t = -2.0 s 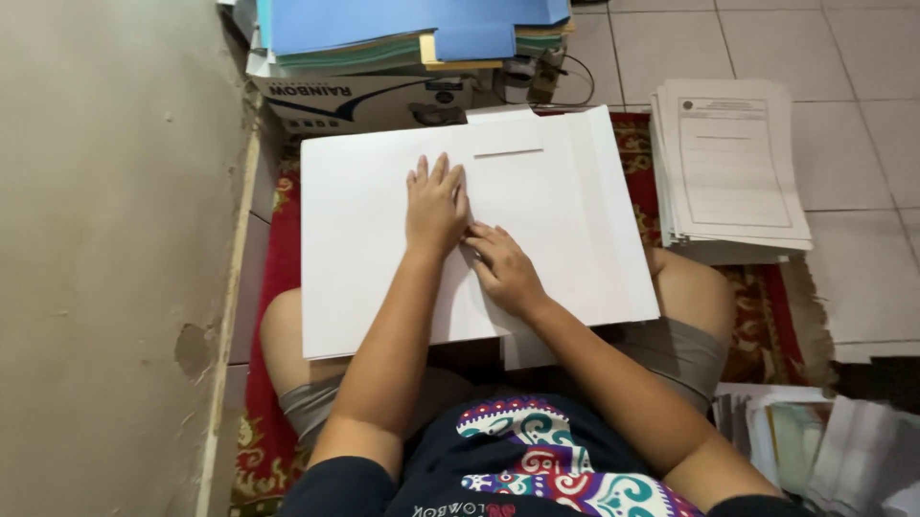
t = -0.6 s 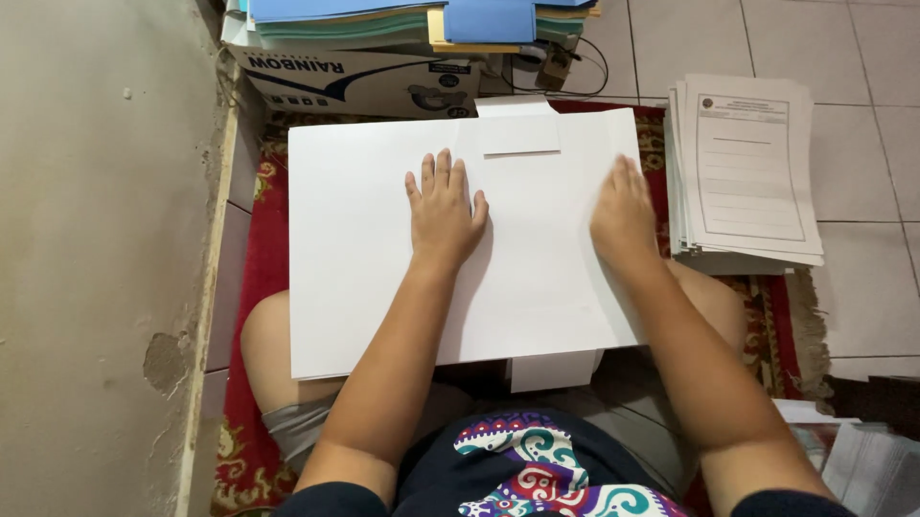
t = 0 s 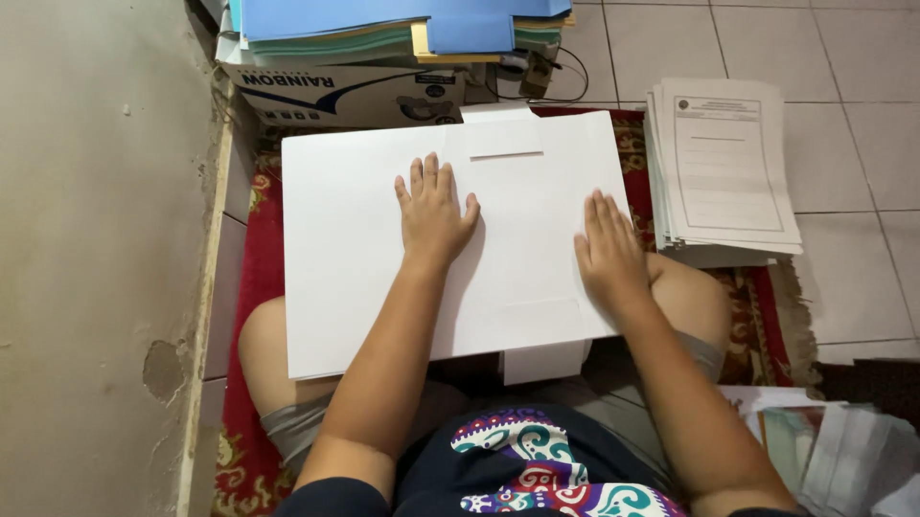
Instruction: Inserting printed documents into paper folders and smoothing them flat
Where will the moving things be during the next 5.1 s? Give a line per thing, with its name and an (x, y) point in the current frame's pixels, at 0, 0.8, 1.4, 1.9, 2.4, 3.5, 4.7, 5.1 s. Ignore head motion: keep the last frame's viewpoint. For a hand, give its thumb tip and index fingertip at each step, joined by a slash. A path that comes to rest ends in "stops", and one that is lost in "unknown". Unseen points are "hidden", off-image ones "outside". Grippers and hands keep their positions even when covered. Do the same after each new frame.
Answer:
left hand: (472, 200)/(449, 168) (473, 202)/(452, 169) (473, 198)/(449, 168) (474, 198)/(449, 169) (478, 199)/(449, 168) (508, 139)/(509, 129) (485, 188)/(467, 153) (474, 185)/(464, 152)
right hand: (575, 239)/(587, 202) (561, 124)/(573, 102) (562, 235)/(576, 192) (552, 362)/(525, 277) (520, 329)/(495, 289) (567, 330)/(527, 280) (546, 349)/(517, 282) (548, 276)/(573, 225)

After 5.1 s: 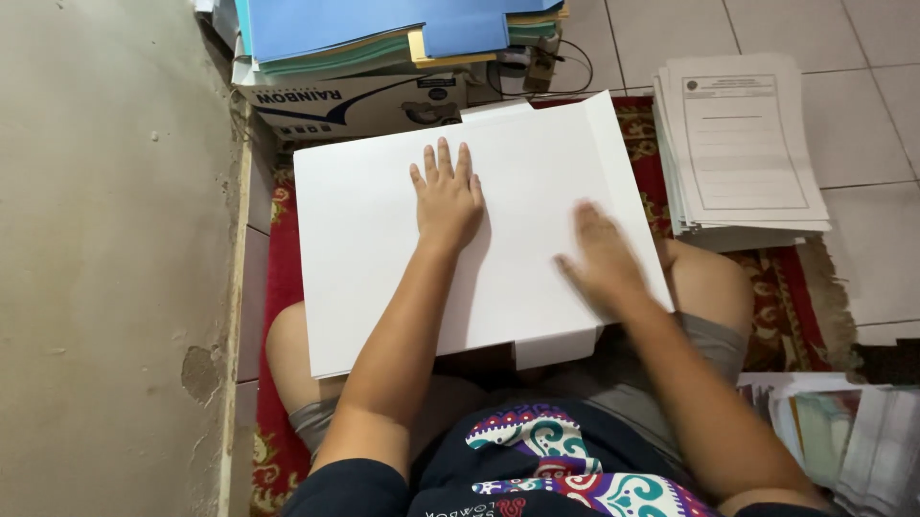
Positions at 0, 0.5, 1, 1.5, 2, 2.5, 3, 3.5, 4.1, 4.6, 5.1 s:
plain white folder with flaps: (470, 230) (462, 238) (466, 228) (372, 253) stops
white folder with round logo and lined cover: (743, 141) (743, 141) (743, 141) (748, 142) (747, 143) (775, 128) (561, 202) (532, 225) (543, 222) stops
left hand: (476, 179)/(464, 148) (478, 180)/(464, 149) (478, 177)/(462, 146) (476, 178)/(459, 147) (475, 178)/(460, 150) (473, 176)/(459, 144) (455, 156)/(460, 142) (467, 179)/(467, 154) (449, 208)/(451, 180) (471, 228)/(458, 186) (472, 232)/(462, 188)
right hand: (553, 263)/(576, 212) (556, 152)/(570, 119) (590, 278)/(598, 235) (698, 210)/(716, 195) (687, 208)/(710, 200) (761, 177)/(762, 160) (514, 312)/(510, 280) (584, 270)/(621, 232) (621, 244)/(625, 203) stops

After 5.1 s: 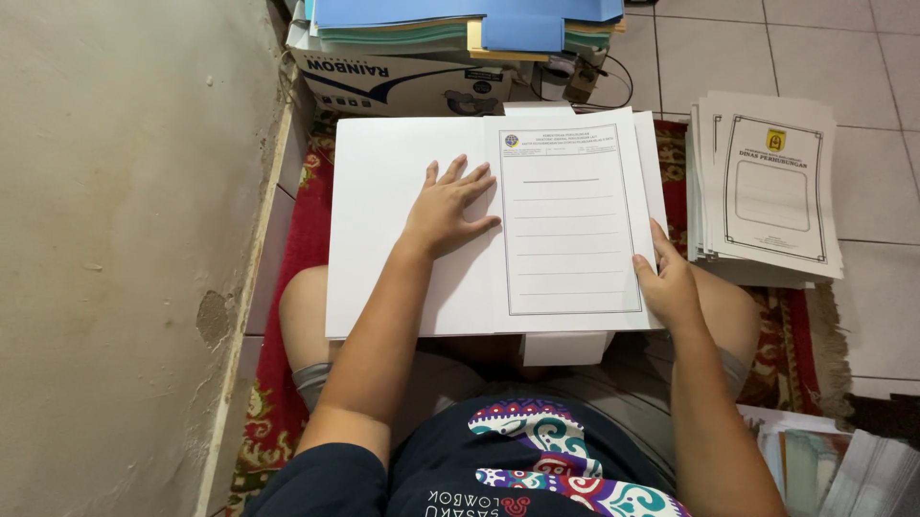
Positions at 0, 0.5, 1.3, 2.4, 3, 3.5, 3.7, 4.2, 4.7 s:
white folder with round logo and lined cover: (569, 221) (566, 219) (507, 221) (501, 229) (498, 229) (489, 227) (489, 228) (495, 229) (498, 227)
left hand: (500, 221)/(496, 178) (500, 223)/(495, 181) (439, 169)/(447, 147) (508, 169)/(495, 136) (505, 200)/(496, 168) stops
right hand: (640, 258)/(653, 218) (630, 244)/(645, 214) (494, 255)/(495, 231) (526, 260)/(503, 239) (569, 258)/(582, 224) (594, 175)/(615, 145) (598, 138)/(614, 111) (582, 293)/(601, 231) (554, 340)/(533, 266)

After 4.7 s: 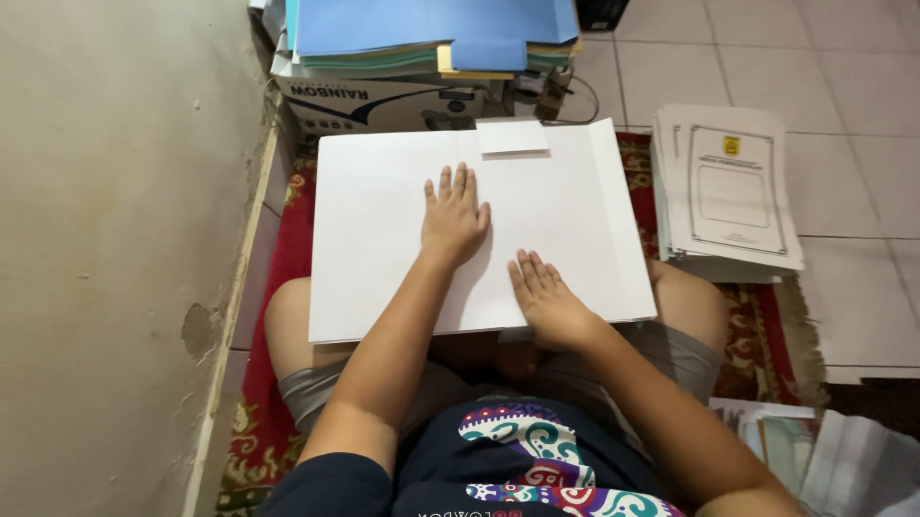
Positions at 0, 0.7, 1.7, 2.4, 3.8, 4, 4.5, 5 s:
white folder with round logo and lined cover: (477, 233) (497, 253) (468, 239) (469, 239) (469, 245) (467, 248) (452, 256) (447, 243)
left hand: (487, 207)/(471, 174) (464, 205)/(467, 175) (470, 200)/(467, 171) (476, 199)/(473, 170) (476, 197)/(473, 168) (499, 182)/(484, 151) (525, 145)/(521, 129) (522, 203)/(505, 171)
right hand: (538, 340)/(513, 269) (474, 159)/(498, 126) (581, 254)/(596, 217) (538, 322)/(522, 271) (559, 197)/(595, 173) (561, 200)/(595, 176) (562, 202)/(596, 175) (568, 210)/(597, 183)

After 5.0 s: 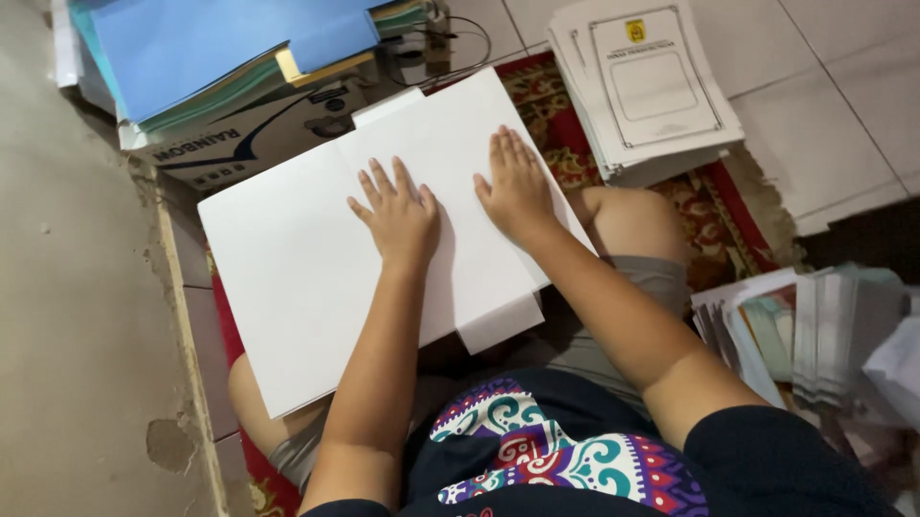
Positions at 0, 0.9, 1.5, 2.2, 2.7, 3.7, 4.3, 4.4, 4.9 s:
white folder with round logo and lined cover: (395, 237) (373, 247) stops
white folder with yellow crest: (650, 78) (655, 76) (667, 52) (423, 174) (454, 198) (447, 207) (430, 215) (428, 205) (392, 238)
left hand: (425, 190)/(396, 162) (428, 187)/(396, 161) (421, 191)/(405, 168) (390, 232)/(362, 193) (373, 232)/(357, 201) (382, 243)/(363, 202) (382, 244)/(365, 205) (377, 240)/(365, 203) (324, 233)/(323, 202)
right hand: (474, 178)/(494, 137) (610, 167)/(638, 144) (691, 82)/(689, 61) (537, 198)/(544, 153) (546, 204)/(543, 161) (534, 217)/(530, 173) (501, 195)/(492, 177) (474, 193)/(467, 173) (393, 277)/(379, 244)

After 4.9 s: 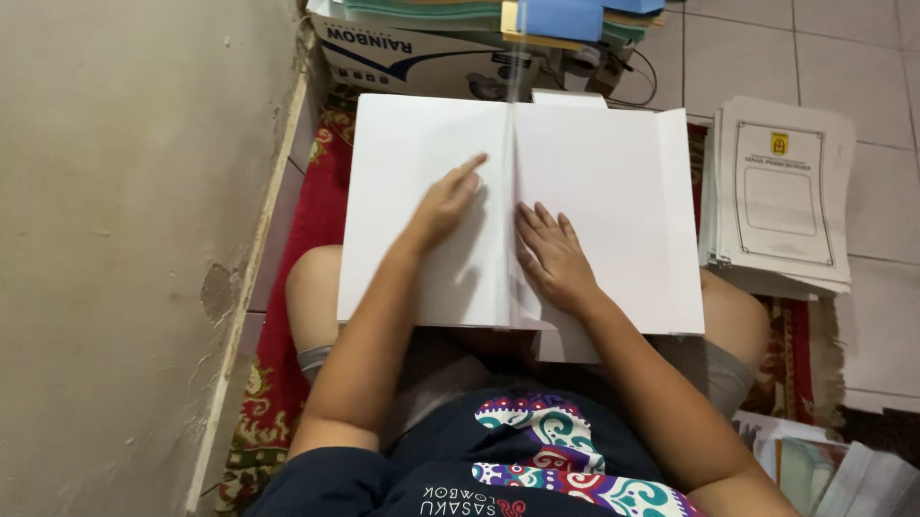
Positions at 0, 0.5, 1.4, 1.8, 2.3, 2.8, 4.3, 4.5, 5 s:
white folder with yellow crest: (539, 218) (528, 215) (517, 210) stops
left hand: (476, 181)/(487, 153) (440, 184)/(426, 151) (486, 155)/(485, 124) (483, 156)/(483, 122) (475, 157)/(480, 124) (479, 156)/(478, 124) (540, 241)/(535, 205) (542, 249)/(534, 211) (544, 131)/(528, 101)
right hand: (516, 253)/(510, 217) (502, 264)/(503, 219) (505, 179)/(501, 137) (497, 245)/(496, 204) (493, 128)/(497, 93) (582, 183)/(603, 157) (601, 202)/(626, 174) stops

